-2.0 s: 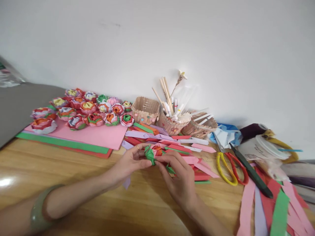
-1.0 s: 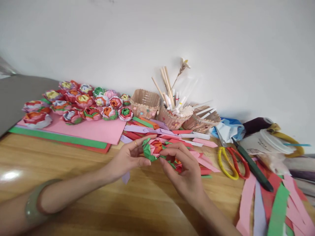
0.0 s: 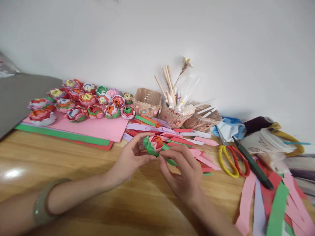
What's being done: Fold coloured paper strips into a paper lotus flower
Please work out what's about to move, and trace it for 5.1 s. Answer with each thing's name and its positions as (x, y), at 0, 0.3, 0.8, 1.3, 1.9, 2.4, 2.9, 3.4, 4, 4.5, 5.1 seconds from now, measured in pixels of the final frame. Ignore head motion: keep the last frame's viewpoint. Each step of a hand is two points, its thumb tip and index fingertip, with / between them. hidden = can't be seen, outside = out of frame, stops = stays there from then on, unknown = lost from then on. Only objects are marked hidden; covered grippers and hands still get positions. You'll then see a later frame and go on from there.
green, pink and orange paper lotus flower: (153, 145) (154, 145) (153, 144) (155, 147) (156, 148) (156, 147) (159, 148) (157, 146) (158, 149) (157, 146) (156, 147)
left hand: (159, 156)/(153, 135) (158, 157)/(153, 135) (154, 153)/(150, 135) (156, 159)/(155, 135) (155, 163)/(157, 132) (156, 158)/(155, 127) (159, 164)/(162, 136) (158, 161)/(158, 134) (160, 165)/(162, 138) (159, 162)/(159, 136) (159, 164)/(158, 137)
right hand: (162, 155)/(161, 156) (162, 153)/(158, 155) (167, 165)/(157, 155) (162, 165)/(158, 164) (166, 156)/(165, 158) (162, 157)/(159, 161) (164, 156)/(161, 161) (162, 157)/(157, 157) (163, 155)/(162, 166) (166, 155)/(159, 157) (161, 155)/(157, 160)

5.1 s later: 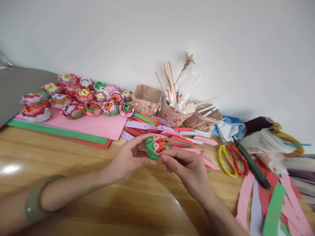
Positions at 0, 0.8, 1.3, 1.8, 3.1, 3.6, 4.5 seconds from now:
green, pink and orange paper lotus flower: (156, 146) (156, 150) (157, 153) (157, 155) (157, 149) (154, 143) (154, 145)
left hand: (158, 164)/(158, 136) (157, 168)/(160, 137) (156, 170)/(162, 140) (155, 173)/(163, 145) (155, 162)/(161, 138) (156, 156)/(156, 132) (156, 159)/(157, 134)
right hand: (160, 155)/(156, 160) (159, 159)/(158, 165) (163, 162)/(159, 168) (159, 163)/(159, 167) (162, 156)/(159, 160) (171, 150)/(165, 146) (165, 153)/(159, 152)

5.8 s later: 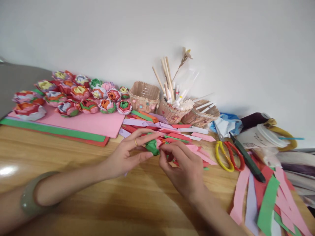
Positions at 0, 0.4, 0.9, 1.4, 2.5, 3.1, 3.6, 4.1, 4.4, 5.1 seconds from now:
green, pink and orange paper lotus flower: (155, 146) (154, 144) (154, 147) (155, 148) (156, 146) (151, 138) (152, 139) (155, 141) stops
left hand: (151, 154)/(161, 135) (149, 150)/(158, 133) (149, 152)/(161, 138) (150, 151)/(162, 137) (154, 158)/(162, 136) (150, 149)/(153, 129) (151, 151)/(154, 127) (150, 154)/(155, 129) (149, 151)/(156, 130) (152, 150)/(156, 133)
right hand: (164, 150)/(158, 152) (159, 149)/(154, 151) (161, 148)/(158, 155) (158, 152)/(157, 156) (158, 149)/(156, 152) (162, 154)/(156, 145) (163, 147)/(156, 145) (163, 147)/(160, 148) (159, 149)/(157, 152) (164, 148)/(158, 147)

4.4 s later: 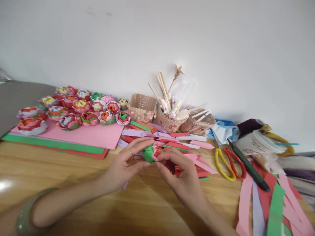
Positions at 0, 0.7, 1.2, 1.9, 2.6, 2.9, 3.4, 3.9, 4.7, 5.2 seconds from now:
green, pink and orange paper lotus flower: (152, 153) (151, 153) (151, 154) (150, 153) (151, 157) (150, 154) (151, 153) (152, 152) (153, 154) (147, 147)
left hand: (147, 162)/(153, 141) (150, 161)/(154, 144) (148, 163)/(152, 143) (147, 162)/(152, 142) (147, 165)/(154, 147) (147, 161)/(153, 145) (148, 160)/(152, 141) (148, 160)/(152, 139) (151, 163)/(153, 142) (147, 154)/(145, 138)
right hand: (157, 161)/(154, 164) (161, 159)/(156, 158) (155, 160)/(155, 164) (156, 158)/(153, 162) (153, 161)/(156, 166) (155, 159)/(152, 162) (158, 161)/(153, 161) (156, 158)/(152, 163) (154, 159)/(153, 165) (160, 162)/(153, 149)

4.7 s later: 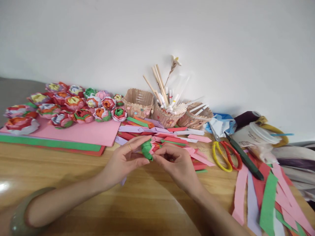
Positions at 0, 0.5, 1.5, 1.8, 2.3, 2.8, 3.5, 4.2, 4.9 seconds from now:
green, pink and orange paper lotus flower: (151, 149) (144, 142) (149, 149) (150, 150) (148, 147) (149, 150) (149, 149) (148, 146) (148, 149)
left hand: (148, 158)/(151, 137) (145, 149)/(142, 133) (144, 159)/(151, 141) (148, 155)/(151, 135) (147, 154)/(149, 134) (149, 157)/(149, 139) (149, 156)/(146, 138) (147, 154)/(145, 137) (149, 157)/(147, 138)
right hand: (152, 154)/(151, 160) (158, 156)/(151, 144) (154, 154)/(153, 158) (158, 153)/(155, 157) (154, 153)/(150, 156) (153, 157)/(150, 161) (157, 156)/(151, 161) (151, 153)/(149, 158) (151, 155)/(149, 162)

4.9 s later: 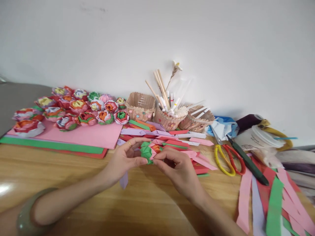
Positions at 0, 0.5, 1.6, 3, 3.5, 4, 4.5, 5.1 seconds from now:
left hand: (151, 160)/(149, 141) (152, 164)/(150, 143) (143, 150)/(148, 134) (149, 162)/(149, 141) (149, 161)/(148, 140) (149, 168)/(148, 143) (149, 171)/(148, 147) (149, 172)/(148, 146)
right hand: (152, 158)/(151, 165) (152, 160)/(152, 166) (168, 151)/(160, 147) (158, 157)/(151, 161) (154, 155)/(150, 160) (153, 159)/(152, 165) (151, 166)/(153, 170) (153, 162)/(151, 168)

